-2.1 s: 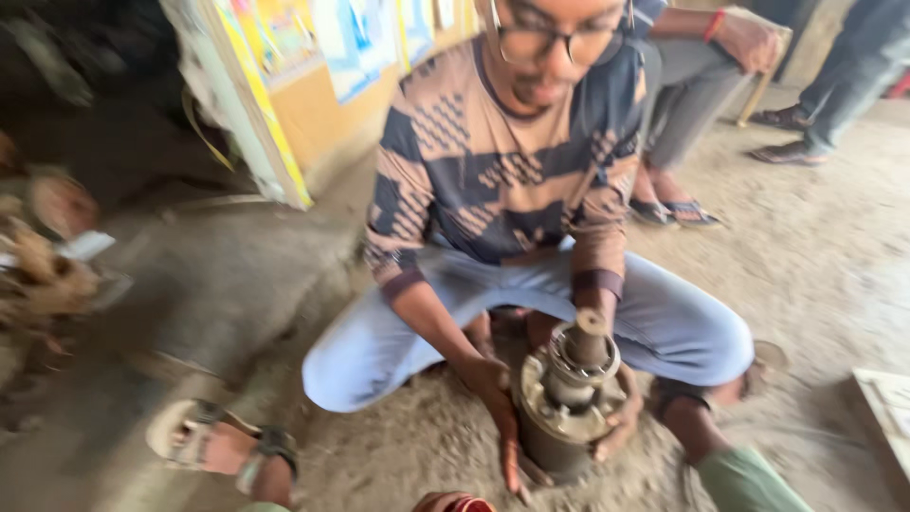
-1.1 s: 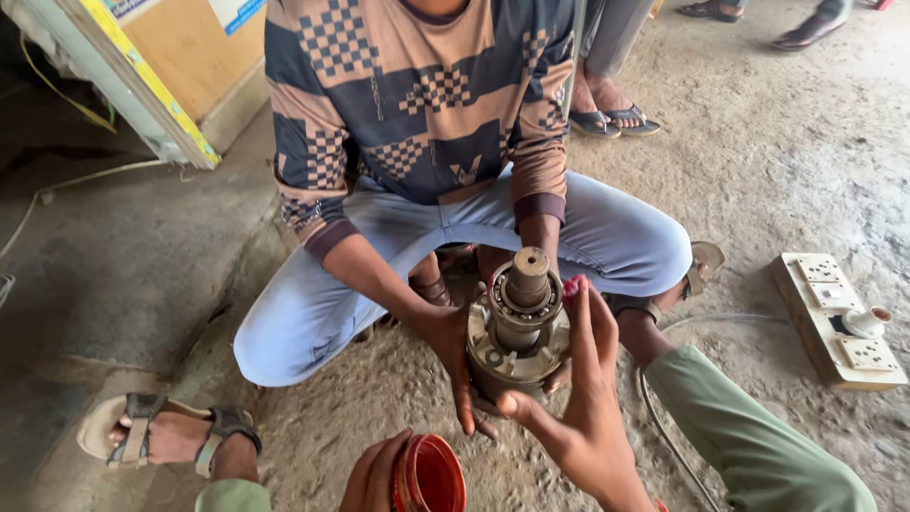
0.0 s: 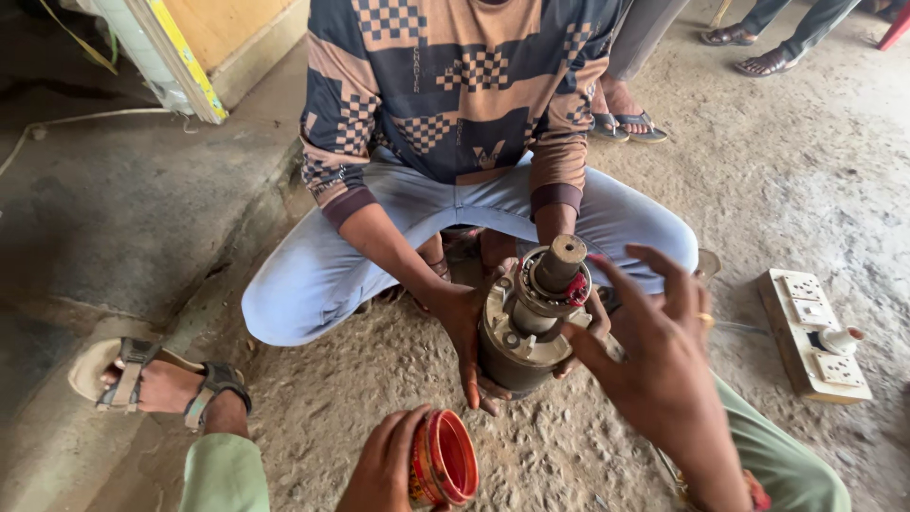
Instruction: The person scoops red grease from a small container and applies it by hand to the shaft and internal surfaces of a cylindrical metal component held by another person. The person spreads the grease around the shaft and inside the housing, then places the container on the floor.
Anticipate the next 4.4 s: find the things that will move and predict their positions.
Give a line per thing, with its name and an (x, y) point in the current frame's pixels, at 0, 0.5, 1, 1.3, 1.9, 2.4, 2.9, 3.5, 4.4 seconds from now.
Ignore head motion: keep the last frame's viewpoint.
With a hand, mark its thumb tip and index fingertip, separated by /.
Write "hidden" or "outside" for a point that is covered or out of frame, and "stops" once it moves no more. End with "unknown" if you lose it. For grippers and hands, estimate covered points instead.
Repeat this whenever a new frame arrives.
small red grease tub with yellow label: (442, 459) (453, 450) (481, 470) (477, 487) (438, 497) (443, 468) (426, 467) (418, 478) (413, 477)
left hand: (453, 489)/(422, 410) (463, 500)/(440, 393) outside/(488, 404) (431, 489)/(479, 419) (426, 473)/(449, 444) (393, 437)/(435, 414) (378, 421)/(418, 419) (371, 433)/(411, 427) (377, 430)/(406, 428)
right hand: (564, 347)/(597, 268) (539, 397)/(571, 315) (587, 493)/(516, 459) (530, 463)/(489, 450) outside/(416, 507) (550, 497)/(546, 376) (606, 387)/(656, 274) (595, 374)/(614, 286) (602, 402)/(603, 316)

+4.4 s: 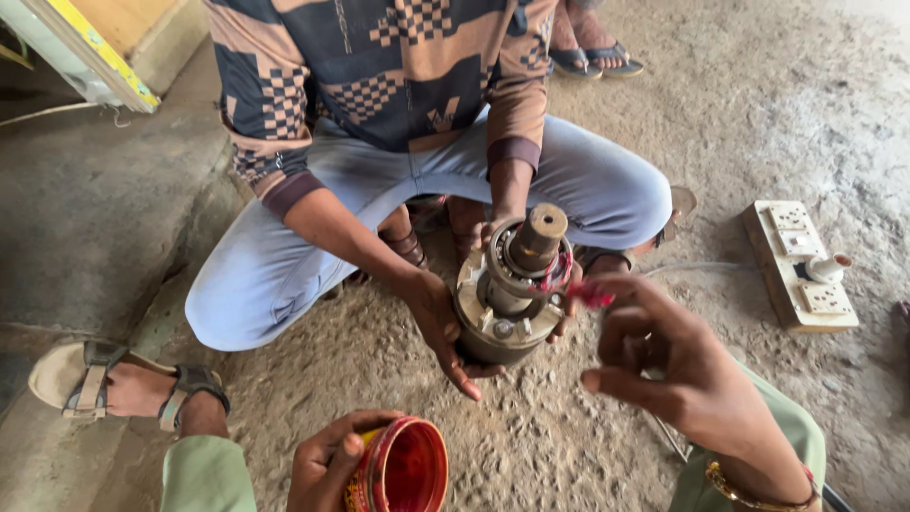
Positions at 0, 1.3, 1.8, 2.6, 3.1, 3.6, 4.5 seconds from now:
small red grease tub with yellow label: (400, 468) (412, 452) (428, 456) (436, 494) (384, 467) (383, 481) (445, 472)
left hand: (356, 427)/(389, 419) (371, 412)/(404, 397) (382, 386)/(431, 396) (415, 462)/(429, 444) (342, 435)/(370, 415) (339, 447)/(369, 426) (414, 416)/(437, 399)
right hand: (578, 379)/(573, 287) (577, 393)/(548, 290) (509, 439)/(437, 421) (554, 323)/(546, 267) (529, 416)/(533, 302) (525, 339)/(523, 262) (570, 315)/(571, 251)

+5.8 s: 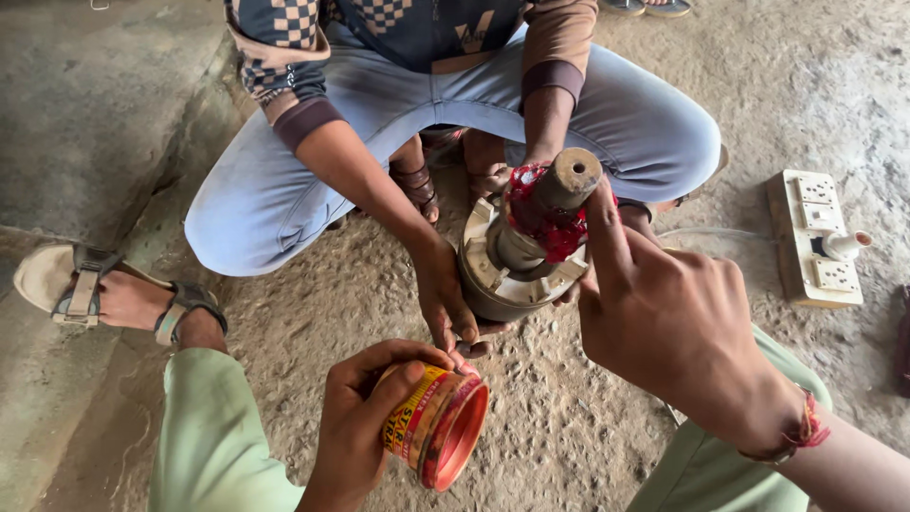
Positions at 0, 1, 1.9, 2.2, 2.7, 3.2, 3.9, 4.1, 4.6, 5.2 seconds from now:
small red grease tub with yellow label: (435, 422) (432, 419) (421, 403) (421, 415) (424, 422) (429, 429) (433, 440) (434, 436) (438, 445) (433, 435)
left hand: (415, 366)/(438, 360) (413, 363)/(434, 358) (402, 352)/(420, 348) (403, 366)/(422, 363) (406, 373)/(423, 369) (411, 379)/(428, 372) (425, 394)/(438, 388) (424, 391)/(439, 386) (431, 400)/(443, 394) (426, 390)/(435, 388)
right hand: (596, 280)/(599, 171) (620, 280)/(583, 180) (592, 258)/(591, 162) (587, 300)/(592, 201) (613, 291)/(618, 201) (580, 284)/(594, 177) (670, 270)/(620, 229) (666, 264)/(640, 194) (602, 275)/(585, 188) (673, 240)/(624, 164)

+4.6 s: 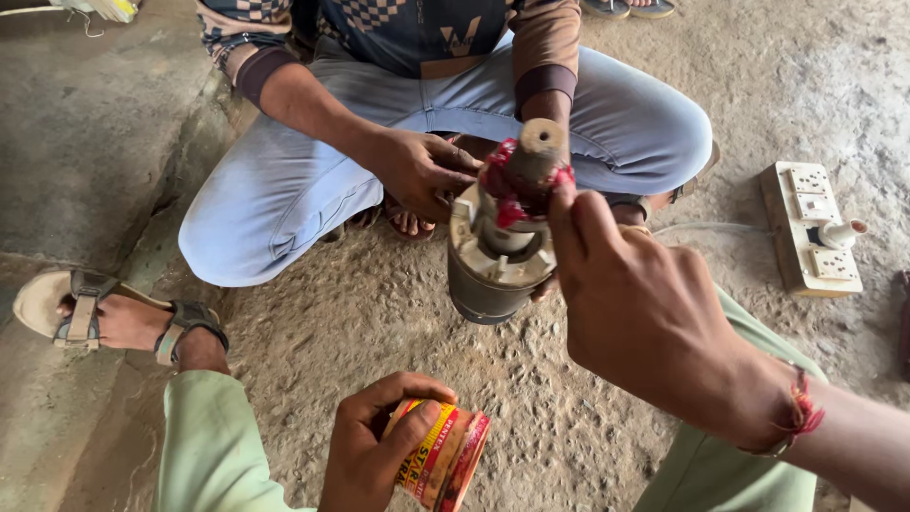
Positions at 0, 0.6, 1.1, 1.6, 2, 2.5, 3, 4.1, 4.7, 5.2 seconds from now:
small red grease tub with yellow label: (439, 452) (432, 447) (439, 445) (428, 444) (431, 448) (435, 460) (436, 457) (435, 421) (438, 457) (451, 442)
left hand: (430, 407)/(443, 400) (425, 397)/(435, 394) (428, 403)/(439, 398) (421, 391)/(430, 389) (425, 394)/(436, 391) (431, 414)/(440, 405) (431, 399)/(444, 400) (401, 335)/(442, 340) (418, 376)/(452, 371) (420, 367)/(450, 368)
right hand: (595, 274)/(574, 189) (663, 237)/(611, 163) (633, 264)/(586, 175) (683, 261)/(623, 199) (594, 273)/(607, 149) (682, 296)/(628, 225) (628, 234)/(605, 198) (654, 420)/(626, 324) outside/(427, 448) (491, 511)/(454, 415)

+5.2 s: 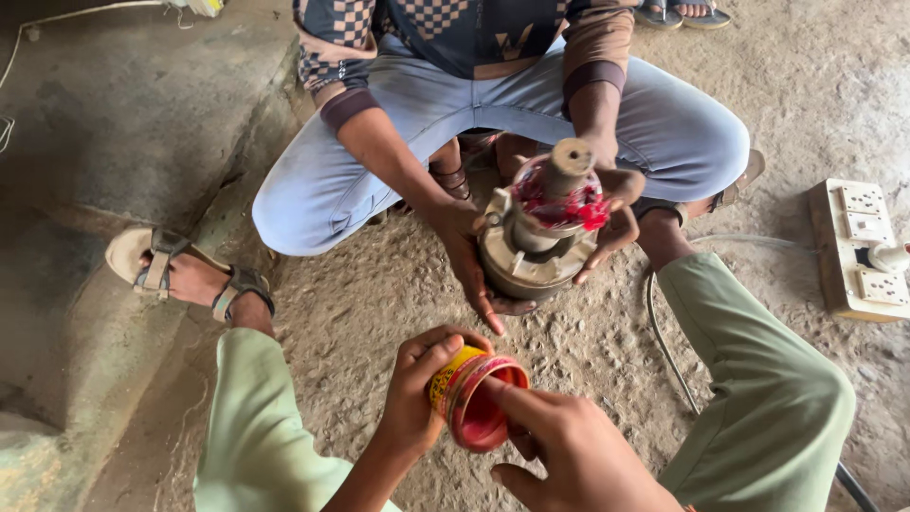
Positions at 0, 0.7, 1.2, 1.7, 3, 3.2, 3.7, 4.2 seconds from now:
small red grease tub with yellow label: (478, 397) (461, 404) (447, 426) (473, 414) stops
left hand: (452, 338)/(480, 342) (445, 360)/(462, 367) (439, 404)/(450, 405) (411, 292)/(405, 277) (594, 146)/(584, 136) (591, 148)/(584, 136) (594, 143)/(587, 131) (594, 140)/(585, 131)
right hand: (508, 474)/(480, 383) (547, 465)/(493, 426) (452, 460)/(448, 373) (483, 430)/(494, 353) (696, 221)/(642, 226) (666, 204)/(626, 205) (678, 247)/(628, 213) (678, 223)/(687, 164)

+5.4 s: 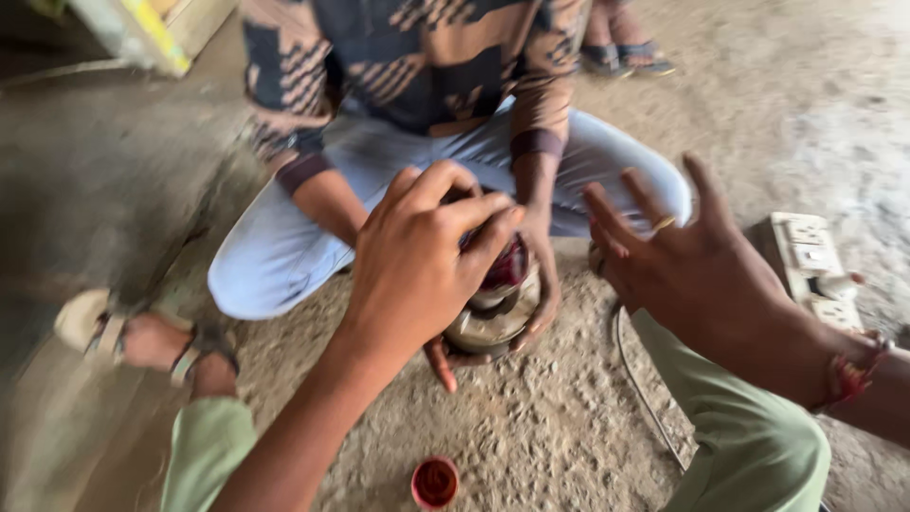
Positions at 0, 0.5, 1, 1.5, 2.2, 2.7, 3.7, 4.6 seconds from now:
left hand: (516, 214)/(504, 196) (516, 218)/(516, 192) (517, 226)/(511, 203) (523, 226)/(521, 202) (518, 231)/(519, 208) (519, 229)/(520, 207) (500, 233)/(504, 211) (529, 250)/(517, 212)
right hand: (602, 281)/(577, 220) (530, 323)/(516, 206) (581, 332)/(554, 252) (594, 283)/(531, 223) (607, 316)/(556, 265) (537, 338)/(527, 219) (614, 319)/(546, 259) (603, 318)/(549, 243)

